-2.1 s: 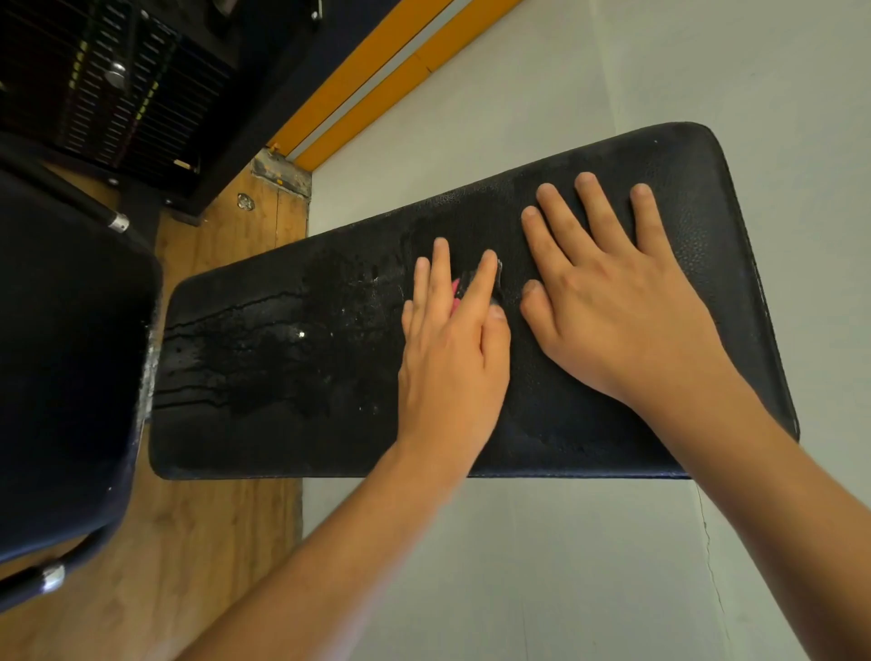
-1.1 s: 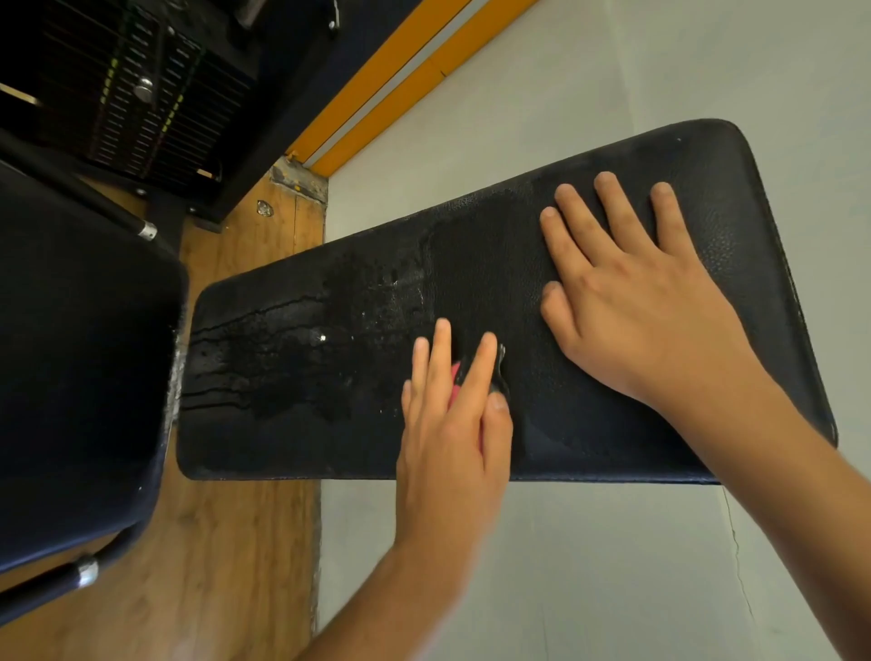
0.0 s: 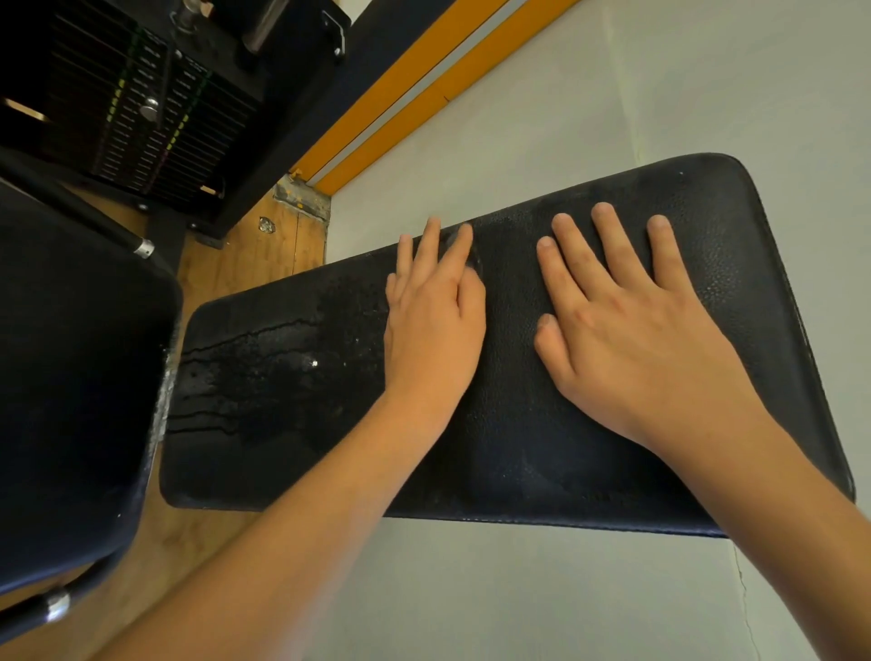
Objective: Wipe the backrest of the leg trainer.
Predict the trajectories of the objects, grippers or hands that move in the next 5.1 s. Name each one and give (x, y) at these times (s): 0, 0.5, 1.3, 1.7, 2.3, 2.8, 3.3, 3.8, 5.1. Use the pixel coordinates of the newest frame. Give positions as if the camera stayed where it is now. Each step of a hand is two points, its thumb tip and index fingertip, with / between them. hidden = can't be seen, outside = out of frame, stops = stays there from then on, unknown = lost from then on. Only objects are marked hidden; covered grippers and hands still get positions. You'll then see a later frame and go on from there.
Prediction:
black and pink cleaning cloth: (453, 255) (447, 252) (435, 262) (442, 419) (435, 410) (424, 234) (403, 301) (405, 341) (381, 412)
left hand: (465, 262)/(464, 217) (462, 259)/(458, 212) (450, 271)/(449, 224) (456, 437)/(458, 377) (450, 427)/(454, 369) (430, 234)/(427, 196) (413, 307)/(416, 264) (418, 351)/(417, 299) (400, 424)/(398, 369)
right hand: (545, 310)/(561, 235) (526, 317)/(552, 234) (526, 315)/(551, 230) (526, 317)/(551, 232) (488, 389)/(519, 296) (485, 388)/(514, 296) (482, 388)/(511, 297) stops

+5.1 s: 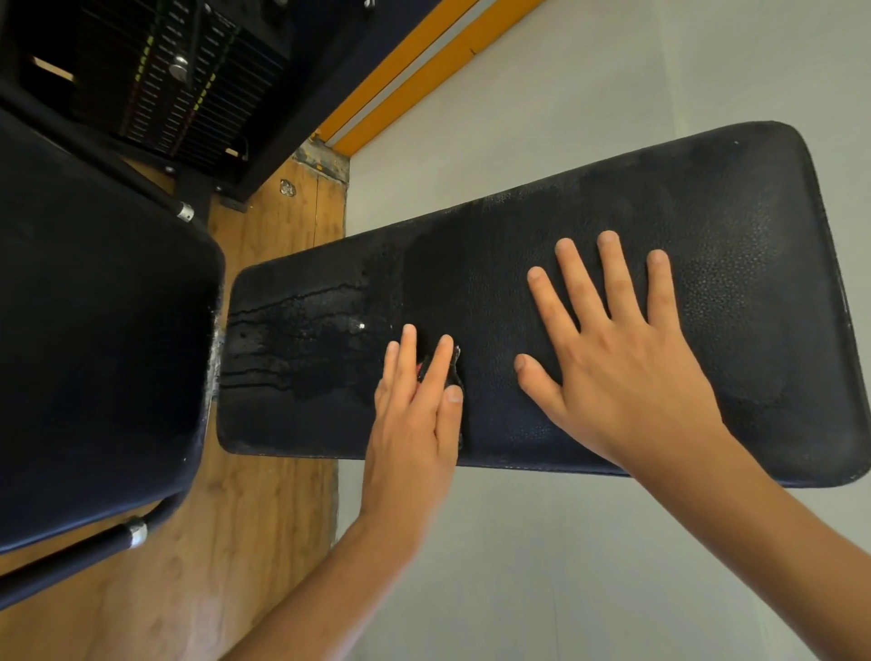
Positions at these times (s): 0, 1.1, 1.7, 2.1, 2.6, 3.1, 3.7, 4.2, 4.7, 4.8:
black and pink cleaning cloth: (430, 371) (435, 284) (431, 289) (427, 234) (407, 279) (398, 228) (407, 248) (400, 325) (402, 291) (401, 329)
left hand: (447, 383)/(445, 332) (451, 296)/(457, 251) (442, 298)/(442, 253) (435, 241)/(435, 205) (416, 288)/(411, 245) (404, 230)/(401, 194) (414, 252)/(410, 215) (412, 332)/(407, 286) (412, 300)/(410, 256) (412, 341)/(413, 293)

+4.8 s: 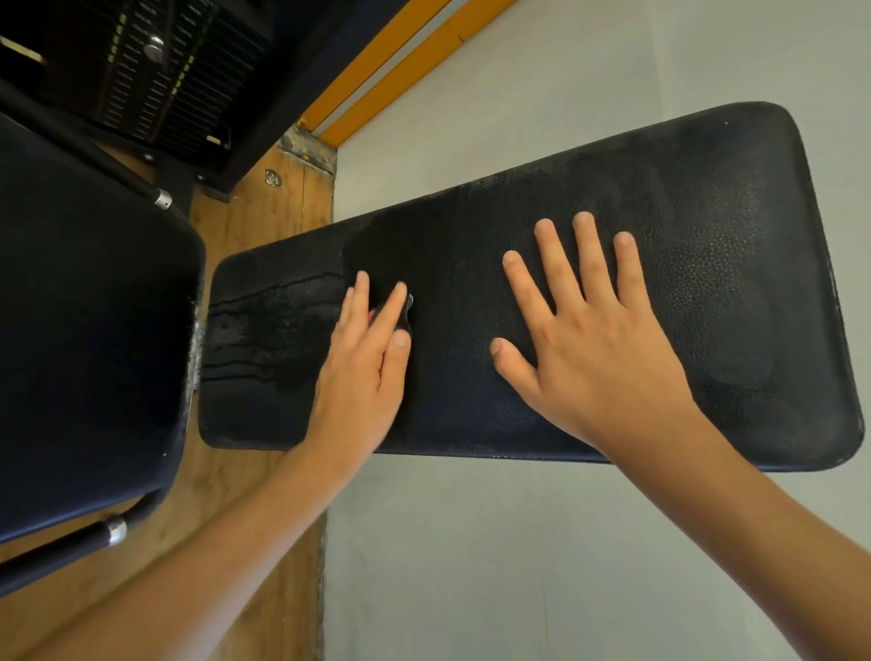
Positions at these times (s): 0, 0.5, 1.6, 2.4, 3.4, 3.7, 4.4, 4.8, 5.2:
black and pink cleaning cloth: (386, 318) (370, 317) (350, 263) (344, 273) (348, 237) (345, 244) (343, 257) (327, 379) (326, 347)
left hand: (398, 329)/(398, 280) (379, 325)/(375, 277) (356, 273)/(354, 235) (351, 281)/(352, 246) (353, 245)/(349, 213) (347, 250)/(345, 218) (345, 261)/(340, 229) (334, 392)/(327, 349) (327, 350)/(324, 313)
right hand: (499, 332)/(522, 245) (493, 332)/(518, 245) (405, 368)/(414, 293) (402, 367)/(411, 292) (398, 364)/(410, 288) (398, 365)/(409, 289) stops

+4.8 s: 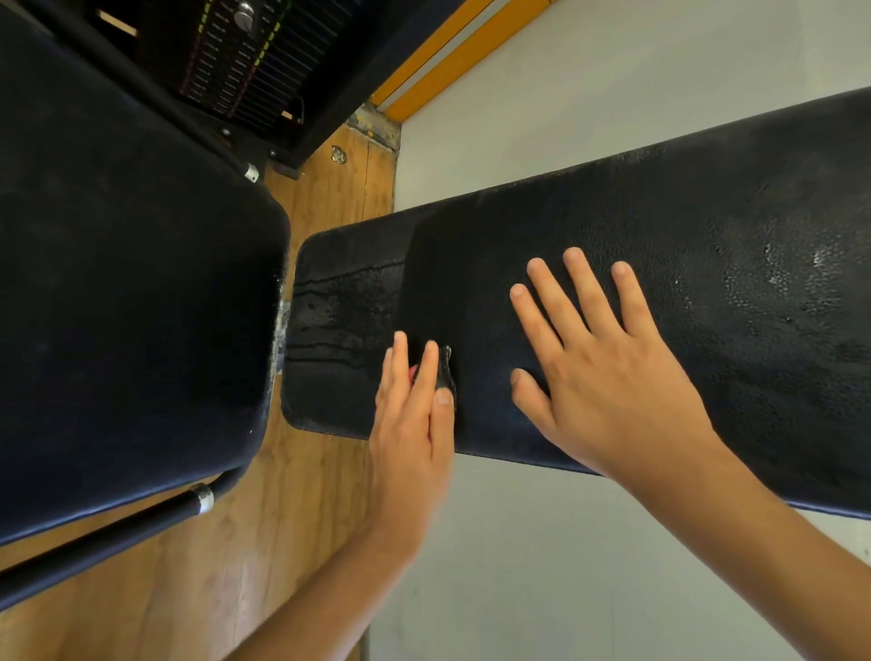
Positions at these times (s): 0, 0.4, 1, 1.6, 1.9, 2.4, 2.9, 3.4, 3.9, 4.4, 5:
black and pink cleaning cloth: (430, 372) (427, 337) (420, 206) (414, 247) (411, 215) (400, 265) (404, 270) (402, 279) (392, 372) (389, 340) (381, 234)
left hand: (437, 387)/(430, 340) (429, 340)/(424, 300) (423, 204)/(418, 174) (415, 249)/(412, 214) (411, 215)/(409, 184) (410, 264)/(405, 229) (411, 269)/(406, 235) (406, 281)/(402, 245) (397, 380)/(391, 339) (388, 343)/(379, 301) (390, 234)/(385, 198)
right hand: (516, 362)/(527, 278) (512, 361)/(523, 275) (508, 359)/(520, 276) (504, 357)/(515, 272) (504, 357)/(516, 271) (501, 356)/(515, 268) (500, 355)/(516, 268) (500, 350)/(512, 263) stops

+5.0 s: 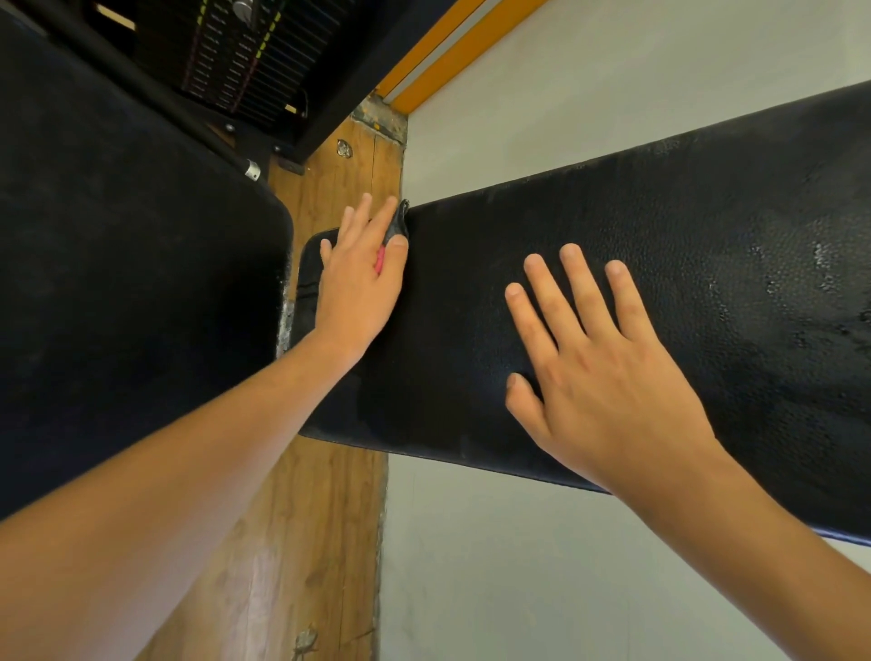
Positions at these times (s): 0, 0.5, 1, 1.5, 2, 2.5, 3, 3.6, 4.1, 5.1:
black and pink cleaning cloth: (385, 234) (376, 266) (374, 294) (370, 299) (375, 388) (374, 392) (365, 280) (353, 275) (356, 222) (351, 304)
left hand: (394, 235)/(389, 195) (377, 267)/(379, 232) (378, 301)/(375, 259) (377, 298)/(372, 259) (380, 398)/(376, 352) (391, 403)/(374, 351) (368, 286)/(361, 244) (358, 280)/(360, 245) (361, 218)/(361, 188) (355, 309)/(340, 269)
right hand: (508, 363)/(521, 271) (507, 364)/(520, 273) (506, 363)/(519, 272) (503, 359)/(517, 267) (487, 358)/(498, 276) (412, 354)/(422, 286) (407, 353)/(416, 283) (406, 352)/(415, 282) stops

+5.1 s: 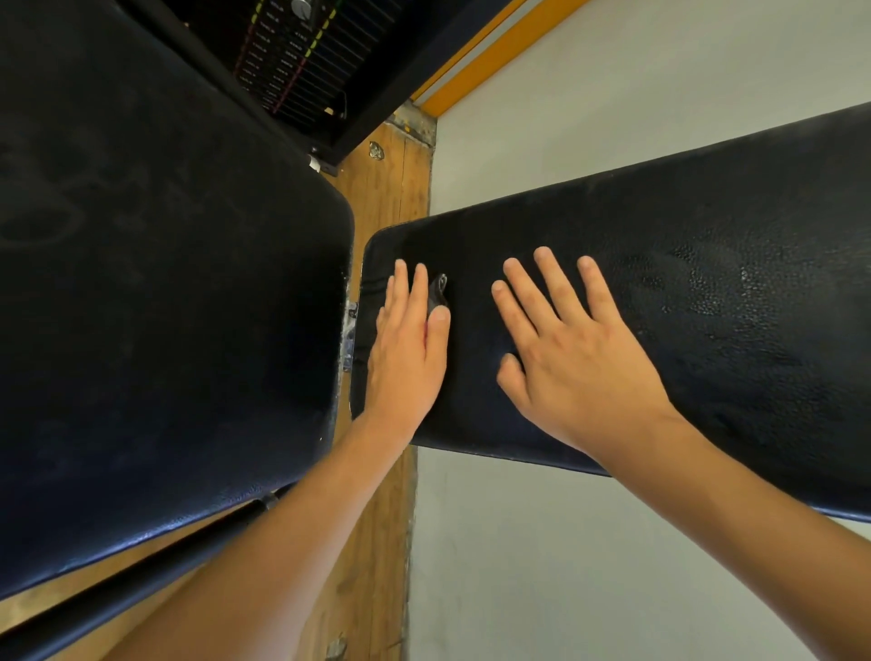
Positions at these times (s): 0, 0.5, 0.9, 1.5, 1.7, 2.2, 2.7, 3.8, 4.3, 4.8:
black and pink cleaning cloth: (429, 300) (425, 339) (429, 385) (422, 294) (421, 227) (417, 280) (411, 283) (400, 347) (399, 348) (386, 225)
left hand: (435, 304)/(416, 263) (430, 340)/(413, 300) (440, 388)/(410, 339) (432, 291)/(407, 246) (432, 220)/(410, 182) (423, 283)/(405, 237) (422, 280)/(416, 238) (408, 349)/(397, 308) (401, 351)/(390, 313) (395, 218)/(385, 193)
right hand: (497, 345)/(502, 271) (497, 344)/(501, 269) (500, 344)/(502, 272) (494, 343)/(499, 265) (492, 343)/(498, 264) (493, 343)/(496, 262) (489, 339)/(488, 265) (478, 347)/(484, 270) stops

